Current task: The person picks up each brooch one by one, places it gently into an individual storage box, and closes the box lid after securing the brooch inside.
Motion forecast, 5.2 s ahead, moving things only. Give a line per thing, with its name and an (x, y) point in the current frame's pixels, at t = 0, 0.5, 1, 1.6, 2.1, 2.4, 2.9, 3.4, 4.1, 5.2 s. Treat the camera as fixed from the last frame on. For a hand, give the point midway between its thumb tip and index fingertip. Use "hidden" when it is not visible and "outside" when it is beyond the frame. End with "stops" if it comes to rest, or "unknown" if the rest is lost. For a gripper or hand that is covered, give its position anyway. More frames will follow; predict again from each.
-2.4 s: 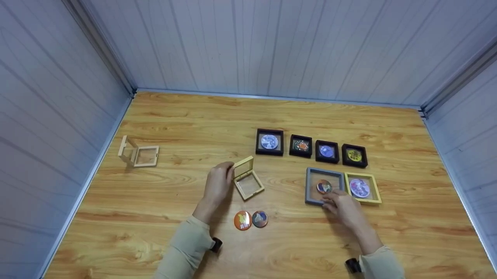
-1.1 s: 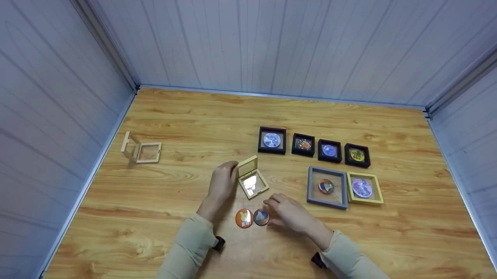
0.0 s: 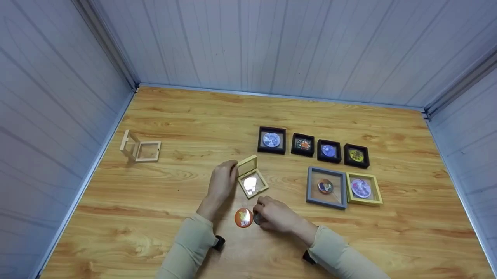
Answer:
round blue-gray brooch with red rim: (259, 217) (258, 204) (253, 188) (252, 183) stops
left hand: (235, 163) (235, 163) (235, 163) (236, 164) (235, 164) (236, 164) (236, 164) (239, 173) (248, 189) (229, 180)
right hand: (255, 217) (254, 202) (249, 187) (248, 181) (247, 181) (253, 182) (259, 185) (259, 186) (258, 185) (255, 184)

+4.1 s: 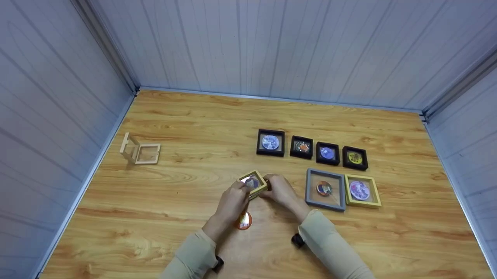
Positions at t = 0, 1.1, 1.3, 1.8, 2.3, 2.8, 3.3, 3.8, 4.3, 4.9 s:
small yellow hinged display box: (252, 184) (251, 185) (250, 186) (253, 185) (263, 188) (271, 188) (279, 186) (282, 183) (286, 181) (286, 180)
beige hinged display box: (143, 152) (143, 152) (143, 152) (143, 152) (143, 152) (142, 152) (142, 152) (148, 153) (166, 157) (192, 161)
round blue-gray brooch with red rim: (252, 184) (251, 185) (250, 185) (253, 185) (263, 188) (270, 188) (278, 186) (282, 183) stops
left hand: (247, 191) (228, 182) (211, 172) (161, 155) (126, 144) (121, 154) (122, 152) (128, 152) (144, 154) (173, 155)
right hand: (257, 188) (254, 186) (251, 189) (252, 194) (259, 196) (266, 196) (273, 194) (276, 191) (279, 188) (276, 186)

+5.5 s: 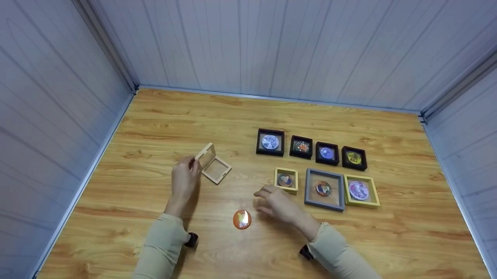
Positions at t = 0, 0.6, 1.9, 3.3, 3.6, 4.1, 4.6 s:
beige hinged display box: (213, 166) (224, 170) (242, 180) stops
round orange brooch: (242, 219) (241, 219) (244, 220) (243, 183) stops
left hand: (194, 158) (206, 160) (225, 169) stops
right hand: (253, 200) (236, 216) (240, 220) (239, 181) (238, 181) (240, 181) (247, 184)

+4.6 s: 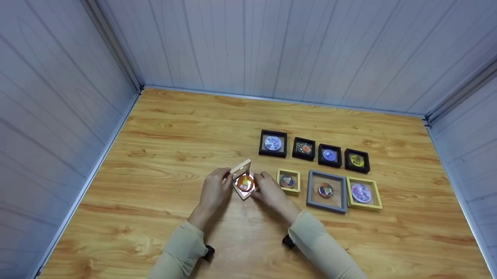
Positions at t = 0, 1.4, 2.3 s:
left hand: (230, 171) (242, 193) unknown

